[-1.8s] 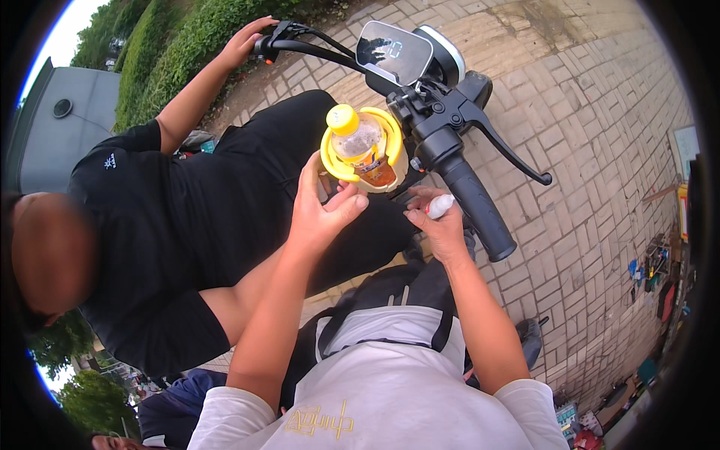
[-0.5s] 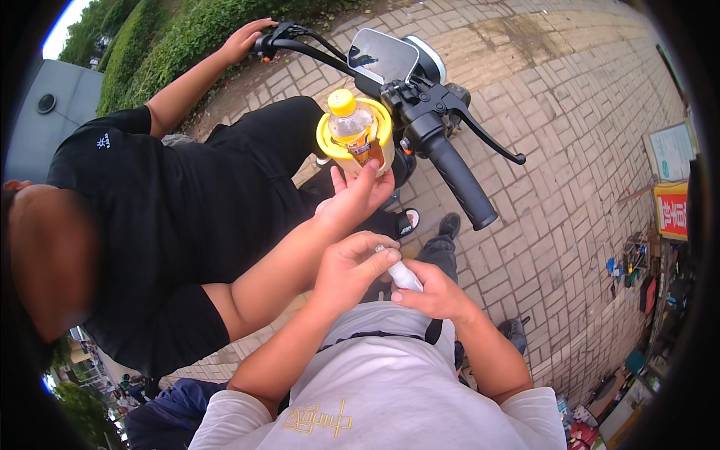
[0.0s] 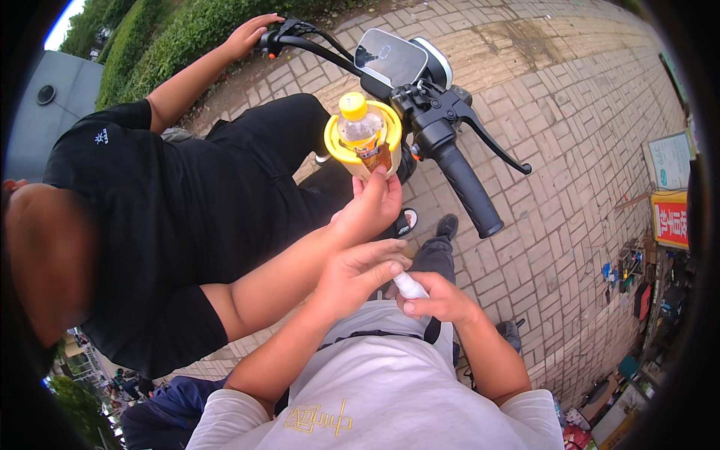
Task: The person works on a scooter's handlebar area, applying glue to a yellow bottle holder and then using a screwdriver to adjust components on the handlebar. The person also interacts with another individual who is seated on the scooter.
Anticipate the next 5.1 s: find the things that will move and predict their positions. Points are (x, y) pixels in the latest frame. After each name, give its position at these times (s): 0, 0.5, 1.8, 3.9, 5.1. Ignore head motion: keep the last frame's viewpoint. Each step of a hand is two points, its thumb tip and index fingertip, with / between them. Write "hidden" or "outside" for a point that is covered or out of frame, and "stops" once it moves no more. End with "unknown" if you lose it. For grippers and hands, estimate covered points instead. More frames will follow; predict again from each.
small white glue bottle: (409, 287) (421, 309) (430, 176) (429, 108) (413, 177)
left hand: (398, 269)/(401, 245) (412, 295)/(429, 280) (340, 144)/(358, 128) (350, 156)/(357, 136) (342, 145)/(348, 133)
right hand: (402, 308)/(390, 297) (430, 332)/(403, 329) (396, 156)/(406, 162) (348, 126)/(363, 99) (385, 175)/(395, 167)

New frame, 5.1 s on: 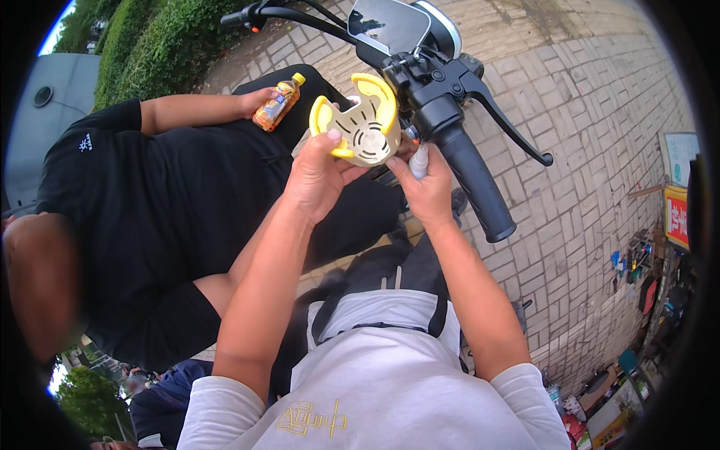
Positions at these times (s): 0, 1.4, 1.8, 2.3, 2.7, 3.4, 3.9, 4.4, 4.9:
small white glue bottle: (420, 161) (404, 216) (398, 208) hidden hidden (403, 180) (401, 188) (398, 195) (411, 168)
yellow and beige bottle holder: (359, 126) (355, 130) (347, 122) (355, 129) (365, 149) (355, 119) (353, 118) (355, 108) (353, 121)
left hand: (335, 129)/(345, 111) (323, 126)/(345, 135) (296, 108)/(334, 129) (296, 124)/(334, 136) (345, 182)/(333, 152) (316, 182)/(319, 178) (316, 189)/(322, 179) (341, 193)/(353, 143) (364, 172)/(349, 137)
right hand: (387, 160)/(399, 150) (399, 214)/(409, 183) (398, 214)/(406, 183) (403, 231)/(410, 200) (409, 215)/(409, 188) (401, 191)/(387, 175) (423, 188)/(397, 181) (445, 153)/(401, 151) (394, 150)/(396, 129)

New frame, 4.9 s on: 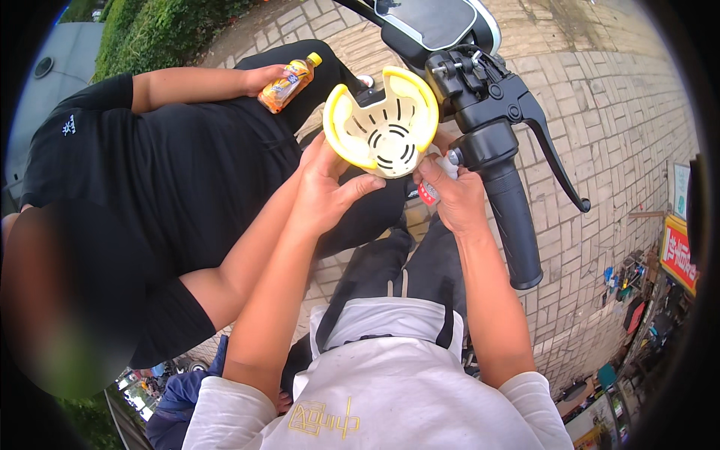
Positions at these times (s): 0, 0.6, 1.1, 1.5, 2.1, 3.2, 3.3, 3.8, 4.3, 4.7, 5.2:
small white glue bottle: (435, 180) (436, 181) (442, 213) (409, 279) (503, 316) (660, 323) (654, 331) (642, 370) (628, 396) (629, 397) (651, 375)
left hand: (384, 181)/(369, 136) (385, 183)/(366, 138) (386, 228)/(371, 182) (390, 271)/(401, 258) (489, 329)/(500, 307) (671, 315)/(669, 315) (666, 326)/(664, 326) (647, 369)/(647, 366) (632, 396)/(631, 394) (633, 397)/(632, 396) unknown
right hand: (421, 159)/(422, 132) (420, 161)/(422, 133) (412, 224)/(423, 200) (394, 304)/(403, 274) (485, 333)/(492, 299) (661, 315)/(656, 316) (654, 321)/(649, 323) (644, 366)/(640, 366) (628, 395)/(628, 392) (630, 391)/(629, 392) (651, 374)/(651, 375)

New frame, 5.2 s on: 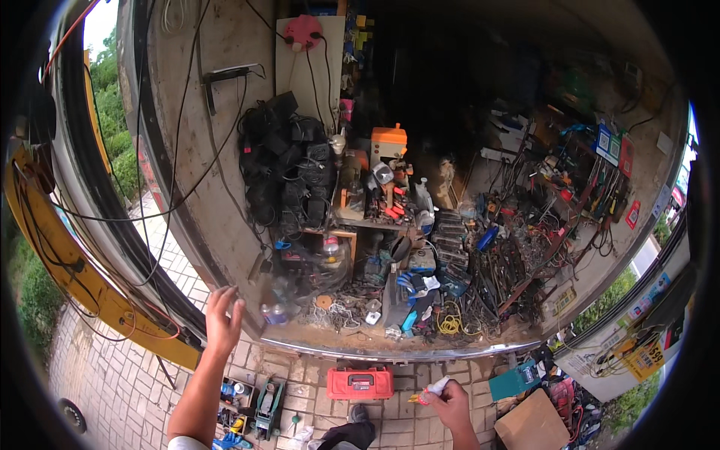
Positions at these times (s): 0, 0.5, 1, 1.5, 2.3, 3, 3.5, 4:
small white glue bottle: (433, 391) (406, 166) (357, 96) hidden hidden hidden hidden hidden
left hand: (242, 307)/(235, 291) (167, 169)/(167, 147) (164, 171)/(162, 150) (176, 172)/(165, 152) outside unknown
right hand: (424, 396)/(431, 391) (408, 168)/(410, 162) (351, 93)/(355, 94) unknown

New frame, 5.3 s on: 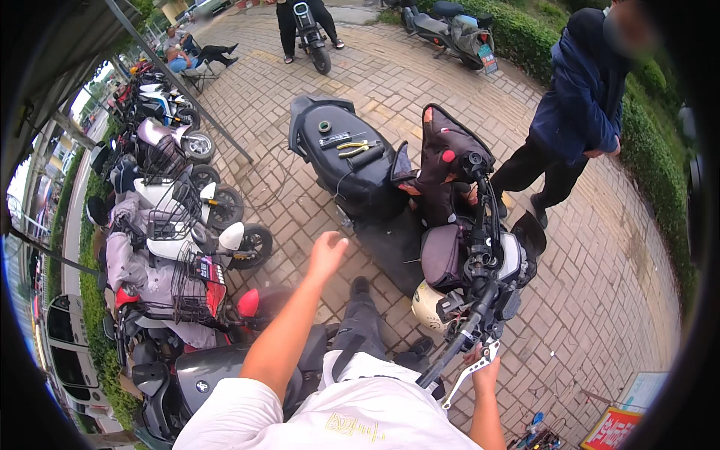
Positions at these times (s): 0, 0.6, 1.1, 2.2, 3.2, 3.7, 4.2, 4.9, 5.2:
black throttle grip: (366, 157) (367, 161) (361, 231) (385, 288) (397, 267) (374, 265) (392, 301) (427, 354) (430, 351)
left hand: (345, 242)/(338, 235) (360, 180)/(354, 163) (352, 233)/(378, 225) (377, 231)/(407, 222) (412, 260)/(431, 264) (376, 273)/(404, 281) (384, 307)/(390, 314) (430, 318)/(450, 299) (440, 316)/(468, 299)
right hand: (476, 349)/(471, 355) (408, 383)/(409, 384) (357, 251)/(384, 227) (365, 281)/(384, 289) (381, 265)/(409, 270) (354, 273)/(378, 276) (373, 316)/(401, 323) (412, 345)/(417, 346) (413, 346)/(419, 349)

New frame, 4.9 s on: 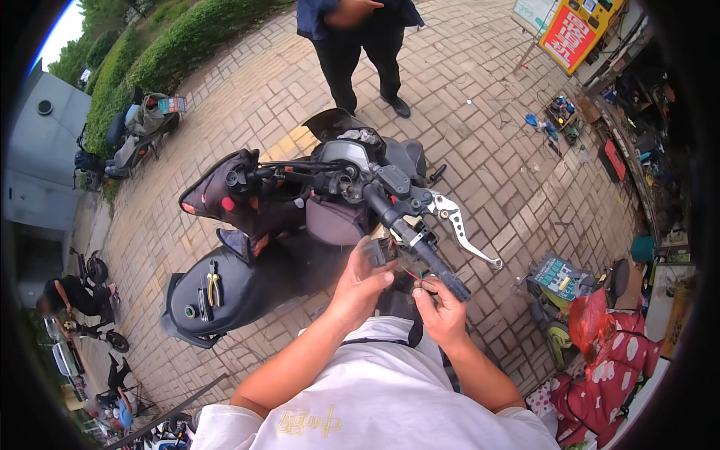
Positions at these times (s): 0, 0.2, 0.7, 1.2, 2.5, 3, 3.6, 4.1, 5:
black throttle grip: (429, 285) (428, 281) (430, 289) (391, 268) hidden hidden hidden hidden hidden
yellow-handled pliers: (214, 285) (214, 285) (214, 285) (214, 285) (214, 285) (214, 286) (255, 296) (410, 304) (404, 290)
left hand: (388, 275)/(374, 242) (388, 264)/(378, 222) (396, 272)/(394, 236) (391, 294)/(388, 269) (194, 306)/(184, 306) (190, 314)/(179, 313) (264, 286)/(274, 275) (380, 227)/(397, 225) (400, 248)/(411, 245)
right hand: (417, 292)/(420, 286) (419, 290)/(423, 283) (439, 305)/(435, 302) (415, 280)/(413, 277) (253, 276)/(257, 272) (232, 287)/(240, 289) (287, 293)/(285, 288) (404, 333)/(408, 326) (403, 311)/(412, 309)

